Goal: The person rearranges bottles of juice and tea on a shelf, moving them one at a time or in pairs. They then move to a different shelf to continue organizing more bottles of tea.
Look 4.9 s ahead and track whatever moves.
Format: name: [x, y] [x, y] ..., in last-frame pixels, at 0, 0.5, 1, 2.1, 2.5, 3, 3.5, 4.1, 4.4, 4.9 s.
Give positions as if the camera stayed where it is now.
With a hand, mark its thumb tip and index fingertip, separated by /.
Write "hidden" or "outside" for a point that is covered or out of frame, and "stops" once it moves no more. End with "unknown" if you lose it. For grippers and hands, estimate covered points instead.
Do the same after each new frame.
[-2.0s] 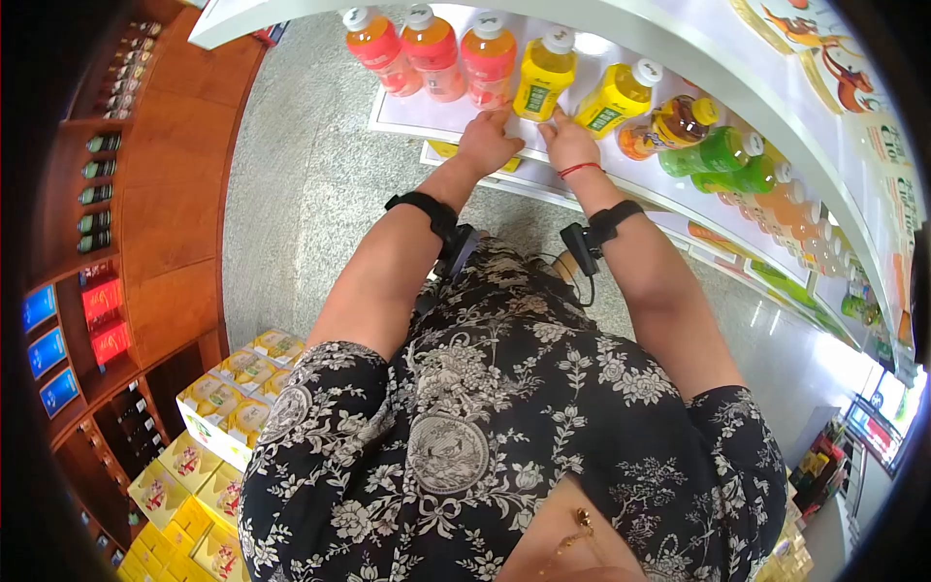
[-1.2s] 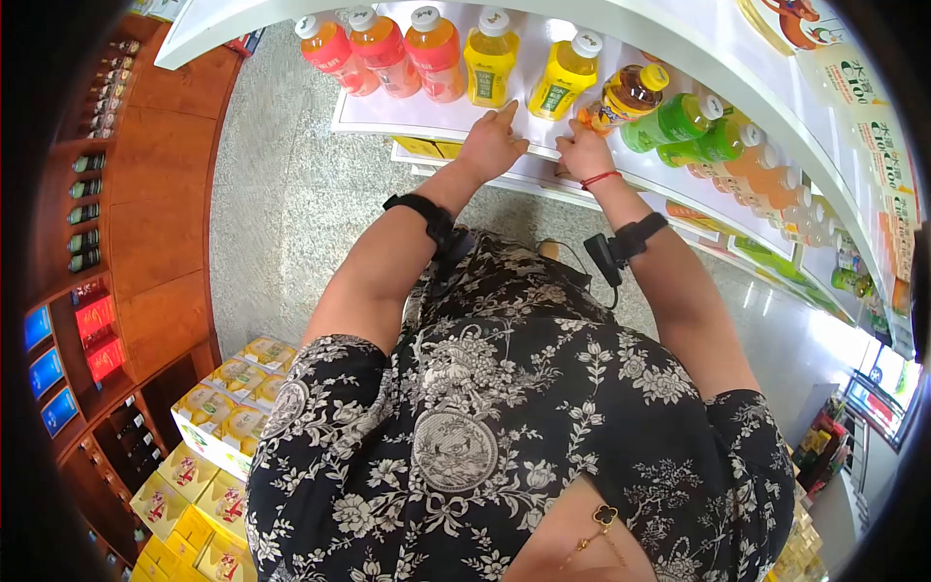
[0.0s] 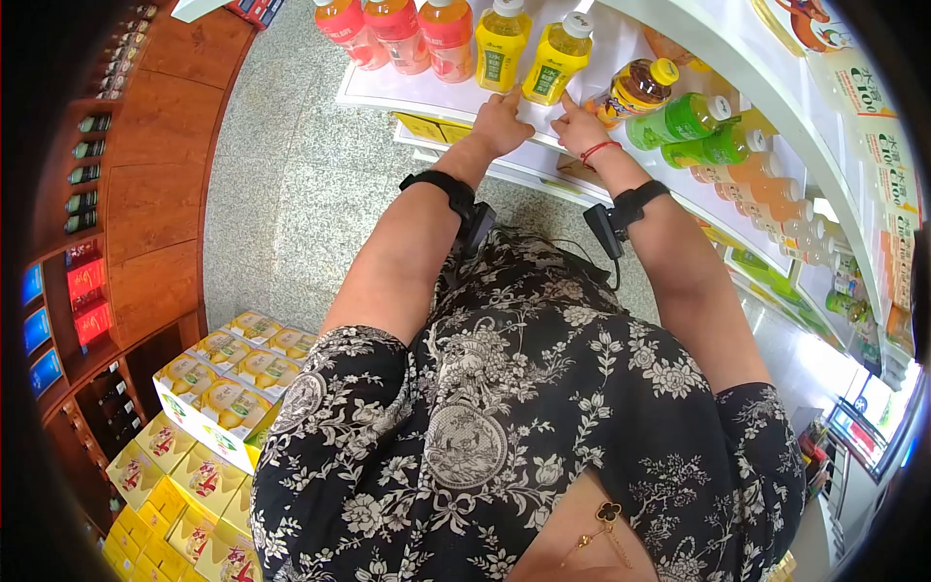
brown iced tea bottle with yellow cap: [633, 92] [633, 92] [633, 92] [624, 91] [607, 81] [603, 79] [602, 79] [601, 77] [606, 81] [608, 82]
right hand: [550, 123]/[563, 91] [550, 123]/[560, 90] [549, 123]/[559, 89] [606, 154]/[617, 120] [599, 151]/[602, 110] [598, 149]/[600, 105] [599, 150]/[600, 105] [595, 149]/[603, 106] [617, 167]/[622, 140] [652, 173]/[668, 145]

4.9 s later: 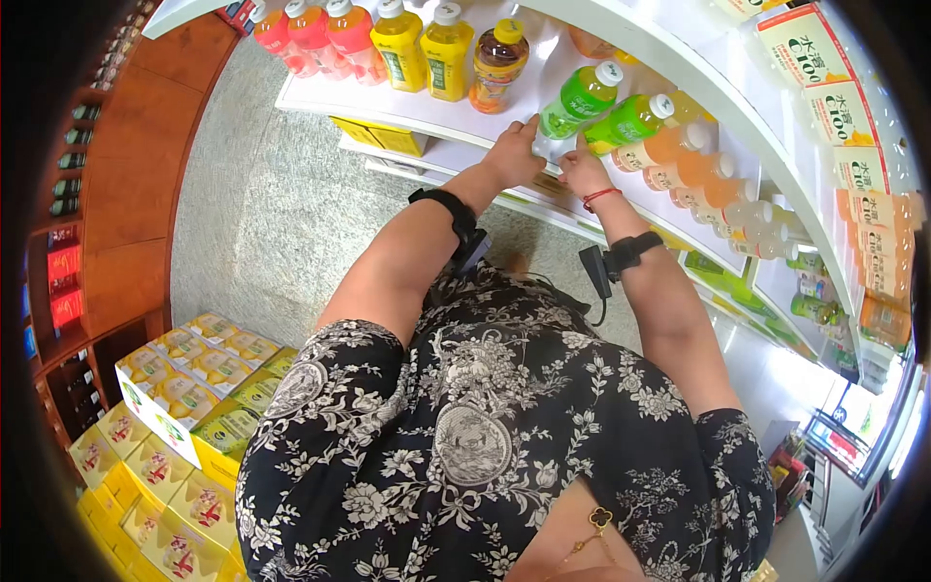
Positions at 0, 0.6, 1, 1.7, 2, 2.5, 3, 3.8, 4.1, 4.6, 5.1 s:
green tea bottle with white cap: [580, 102] [567, 93] [556, 87] [549, 85] stops
green tea bottle with lemon label: [628, 124] [628, 124] [628, 124] [628, 124] [628, 124] [628, 124] [628, 124] [623, 122] [620, 120] [600, 110] [593, 106]
left hand: [538, 160]/[535, 114] [542, 156]/[525, 107] [539, 148]/[511, 104] [532, 148]/[511, 104] [531, 146]/[513, 104] [533, 145]/[519, 103] [534, 146]/[509, 101] [588, 166]/[578, 135] [588, 161]/[572, 127] [577, 154]/[555, 122] [573, 155]/[546, 123]
right hand: [560, 160]/[583, 133] [554, 154]/[567, 121] [548, 152]/[558, 118] [545, 150]/[553, 114] [545, 150]/[553, 114] [546, 149]/[554, 111] [548, 150]/[556, 114] [598, 176]/[611, 146] [597, 175]/[607, 146] [587, 170]/[593, 136] [583, 166]/[587, 131]

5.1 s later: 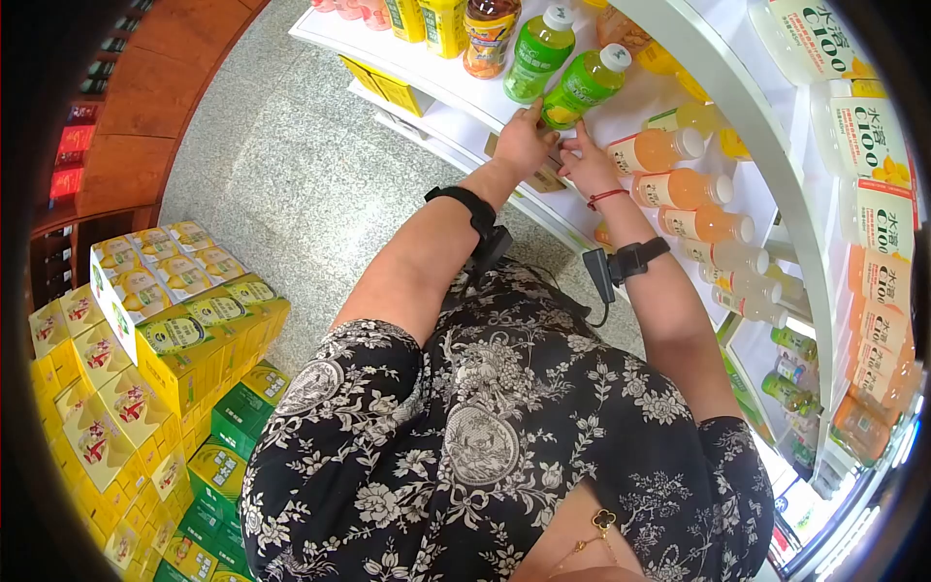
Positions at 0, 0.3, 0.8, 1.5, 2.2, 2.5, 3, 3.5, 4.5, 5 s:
orange C100 juice bottle: [653, 151] [653, 151] [653, 151] [653, 151] [654, 152] [650, 148] [633, 130] [625, 123] stops
left hand: [554, 139]/[536, 100] [554, 138]/[538, 98] [554, 138]/[538, 98] [556, 177]/[561, 146] [600, 194]/[605, 145] [597, 192]/[602, 143] [591, 180]/[586, 129] [587, 172]/[584, 124] stops
right hand: [563, 153]/[580, 120] [563, 153]/[580, 122] [563, 154]/[581, 121] [598, 198]/[613, 181] [618, 200]/[642, 172] [616, 198]/[636, 166] [604, 185]/[621, 152] [600, 182]/[614, 145] [600, 180]/[615, 143] [603, 184]/[619, 151]

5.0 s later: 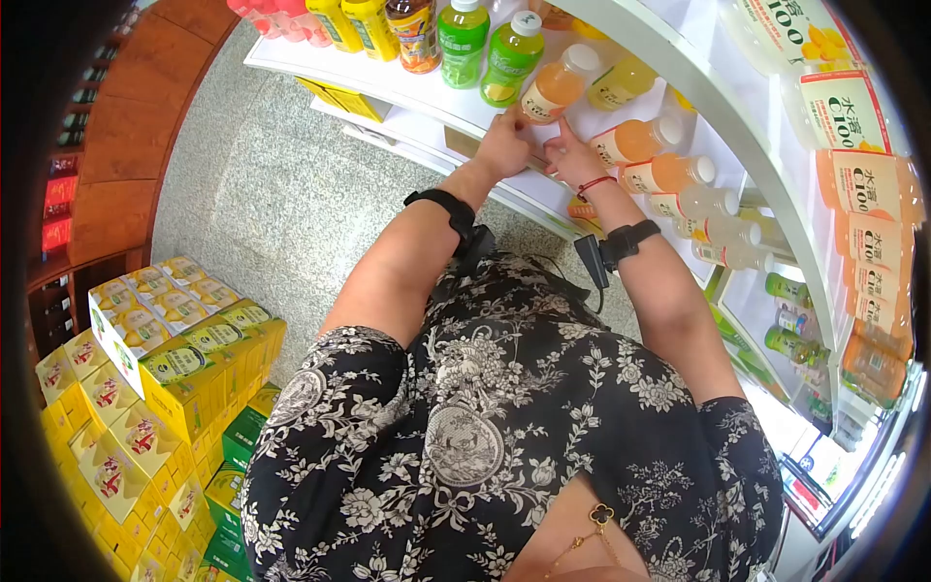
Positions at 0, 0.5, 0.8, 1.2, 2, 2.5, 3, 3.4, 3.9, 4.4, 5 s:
orange C100 juice bottle: [636, 141] [636, 141] [636, 141] [631, 139] [599, 115] stops
orange C100 juice bottle: [666, 175] [666, 175] [666, 175] [666, 175] [666, 175] [666, 175] [666, 175] [666, 175] [666, 175] [664, 173] [637, 142]
left hand: [530, 146]/[520, 102] [539, 155]/[532, 124] [572, 174]/[578, 135] [584, 182]/[589, 135] [572, 173]/[550, 119] [562, 167]/[556, 120] [572, 173]/[557, 119] [568, 170]/[553, 124] [591, 199]/[600, 168] [627, 211]/[635, 167] [611, 189]/[598, 145]
right hand: [550, 150]/[563, 117] [598, 189]/[601, 170] [603, 187]/[618, 160] [601, 184]/[611, 156] [577, 166]/[587, 137] [577, 164]/[587, 138] [578, 163]/[587, 137] [578, 164]/[588, 135] [622, 215]/[630, 195] [631, 211]/[644, 187] [614, 194]/[618, 163]

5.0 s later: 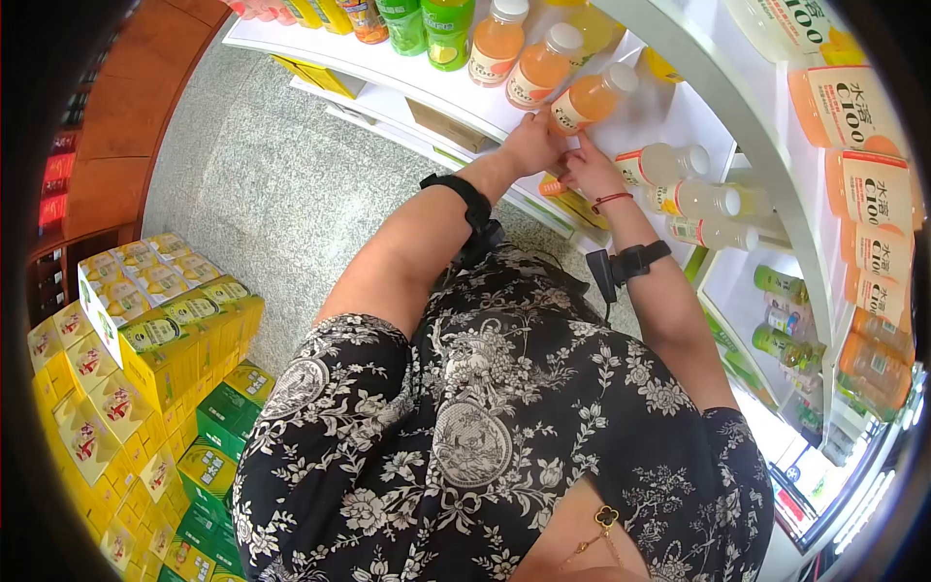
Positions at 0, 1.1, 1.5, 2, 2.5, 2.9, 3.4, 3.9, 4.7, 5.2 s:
cloudy white C100 juice bottle: [660, 164] [660, 164] [659, 167] [648, 155] [633, 136] [627, 129] stops
left hand: [566, 153]/[553, 108] [545, 159]/[547, 122] [596, 200]/[606, 159] [594, 202]/[601, 152] [588, 194]/[588, 137] [586, 191]/[586, 130] [582, 189]/[576, 131] [576, 184]/[585, 129] [580, 187]/[582, 135] [638, 225]/[644, 187]
right hand: [569, 157]/[576, 127] [574, 175]/[581, 151] [624, 208]/[641, 191] [615, 197]/[629, 172] [600, 183]/[616, 156] [599, 184]/[612, 153] [600, 181]/[610, 146] [598, 182]/[613, 153] [602, 190]/[616, 159] [649, 239]/[664, 212]

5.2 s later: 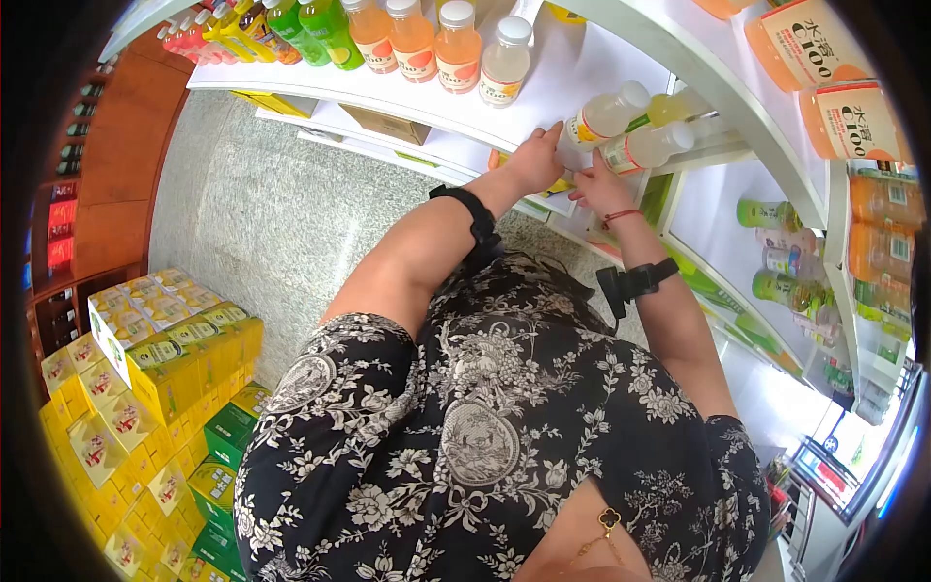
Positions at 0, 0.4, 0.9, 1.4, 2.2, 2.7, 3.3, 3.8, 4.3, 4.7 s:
cloudy white C100 juice bottle: [605, 116] [603, 111] [565, 90] [556, 87] [555, 87] stops
cloudy white C100 juice bottle: [646, 148] [646, 148] [646, 148] [646, 148] [646, 148] [646, 148] [646, 148] [633, 136] [615, 121] [612, 119]
left hand: [557, 162]/[557, 123] [564, 161]/[556, 116] [536, 150]/[519, 105] [526, 149]/[514, 101] [523, 149]/[516, 99] [533, 144]/[513, 102] [549, 158]/[535, 133] [596, 182]/[589, 140] [581, 173]/[570, 135] [581, 164]/[566, 125]
right hand: [576, 176]/[592, 148] [576, 165]/[586, 140] [550, 149]/[554, 125] [543, 149]/[554, 117] [546, 148]/[556, 116] [570, 175]/[572, 144] [633, 203]/[637, 182] [610, 188]/[619, 158] [593, 169]/[601, 137] [587, 164]/[596, 134]

